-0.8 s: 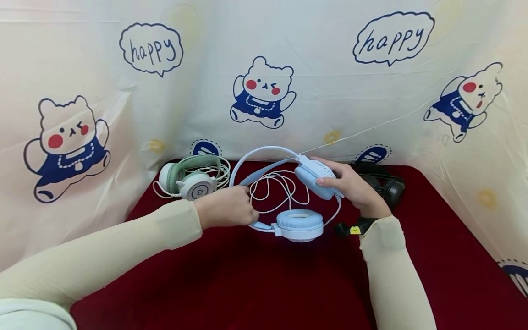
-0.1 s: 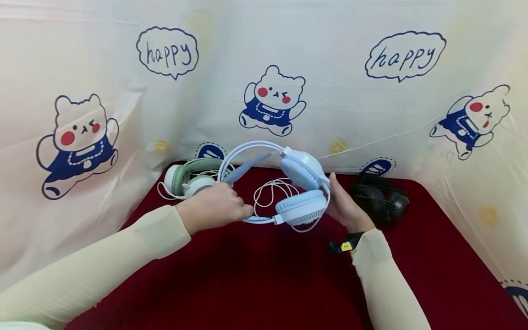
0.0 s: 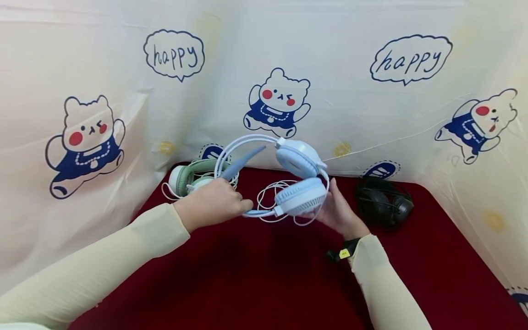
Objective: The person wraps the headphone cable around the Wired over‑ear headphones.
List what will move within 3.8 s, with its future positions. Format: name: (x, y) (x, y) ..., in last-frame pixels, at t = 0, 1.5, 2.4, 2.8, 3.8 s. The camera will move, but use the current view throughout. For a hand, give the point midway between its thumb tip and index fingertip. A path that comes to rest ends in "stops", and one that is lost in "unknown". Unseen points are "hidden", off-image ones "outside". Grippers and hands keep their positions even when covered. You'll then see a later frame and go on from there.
light blue wired over-ear headphones: (276, 177) (257, 184) (285, 210) (291, 222) (296, 229)
left hand: (230, 206) (215, 211) (237, 226) (240, 233) (240, 236)
right hand: (309, 181) (315, 207) (298, 203) (296, 203) (309, 188)

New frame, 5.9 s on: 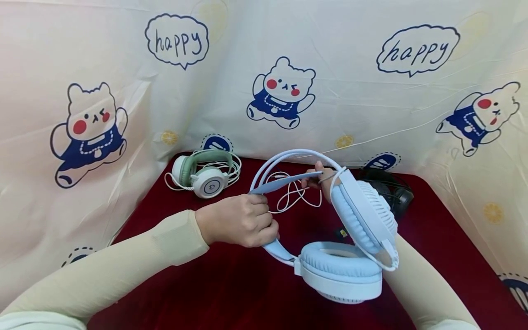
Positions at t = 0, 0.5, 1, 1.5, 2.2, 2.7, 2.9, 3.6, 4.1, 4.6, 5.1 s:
light blue wired over-ear headphones: (328, 224) (318, 174) (306, 150) (291, 144) (284, 143) (281, 142) (280, 142) (263, 145) (262, 157) (266, 171) (274, 185)
left hand: (266, 228) (265, 193) (262, 177) (252, 173) (253, 174) (252, 173) (249, 173) (237, 174) (233, 185) (232, 198) (233, 205)
right hand: (303, 174) (298, 175) (289, 184) (280, 188) (271, 198) (268, 205) (267, 208) (261, 240) (272, 234) (286, 216) (298, 201)

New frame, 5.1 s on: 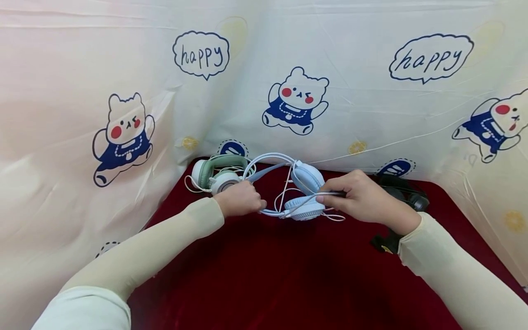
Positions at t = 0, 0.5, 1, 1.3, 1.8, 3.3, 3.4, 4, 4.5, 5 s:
light blue wired over-ear headphones: (288, 187) (294, 200) (304, 212) (308, 214) (309, 215) (324, 194) (324, 193) (316, 172) (310, 160) (300, 153)
left hand: (248, 205) (251, 216) (257, 227) (259, 228) (260, 226) (276, 212) (276, 211) (274, 196) (270, 184) (264, 178)
right hand: (311, 202) (323, 191) (317, 179) (318, 176) (321, 173) (316, 174) (311, 176) (291, 198) (277, 207) (278, 217)

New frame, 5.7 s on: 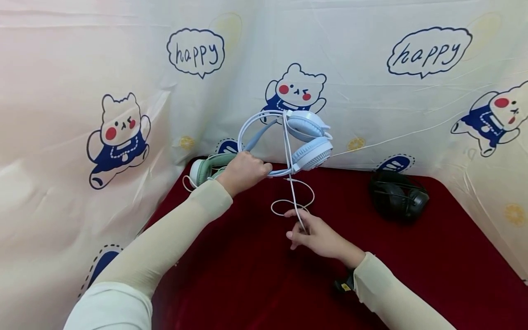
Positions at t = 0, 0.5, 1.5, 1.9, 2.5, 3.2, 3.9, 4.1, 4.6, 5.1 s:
light blue wired over-ear headphones: (288, 143) (279, 142) (282, 156) (283, 165) (287, 180) (298, 200) (304, 205) (305, 205) (305, 202) (308, 205)
left hand: (259, 170) (251, 172) (252, 181) (252, 190) (253, 202) (259, 218) (261, 222) stops
right hand: (278, 226) (281, 246) (305, 201) (315, 177) (329, 152) (335, 128) (329, 120) (331, 120) (337, 125) (332, 129)

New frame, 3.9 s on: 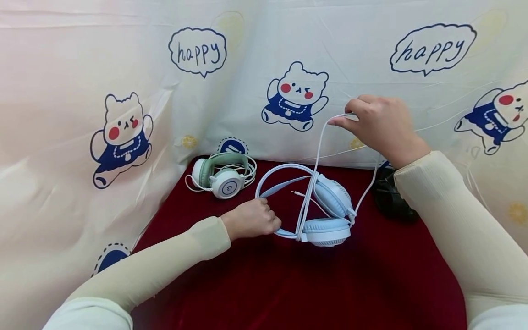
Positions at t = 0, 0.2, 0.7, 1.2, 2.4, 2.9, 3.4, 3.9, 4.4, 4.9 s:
light blue wired over-ear headphones: (307, 204) (308, 204) (307, 200) (311, 204) (311, 179) (312, 171) (310, 164) (305, 159) (303, 160) (296, 158)
left hand: (264, 221) (264, 221) (262, 218) (265, 220) (272, 202) (275, 194) (274, 186) (271, 181) (269, 181) (262, 179)

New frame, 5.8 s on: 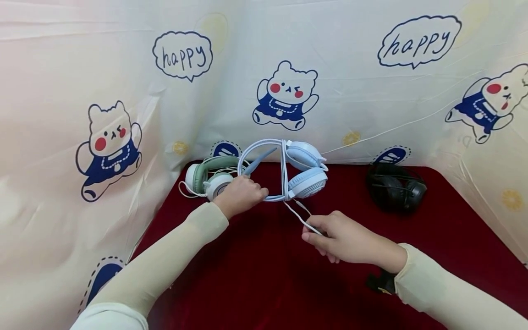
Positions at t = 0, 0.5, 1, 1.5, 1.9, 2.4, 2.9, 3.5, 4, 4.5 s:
light blue wired over-ear headphones: (285, 170) (286, 177) (288, 181) (292, 192) (296, 199) (300, 206) (303, 210) (307, 213) (310, 215) (311, 210)
left hand: (251, 194) (251, 201) (254, 207) (257, 216) (257, 222) (260, 226) (261, 229) (262, 231) (263, 231) (266, 227)
right hand: (297, 242) (310, 227) (315, 209) (313, 187) (308, 181) (311, 172) (311, 168) (313, 165) stops

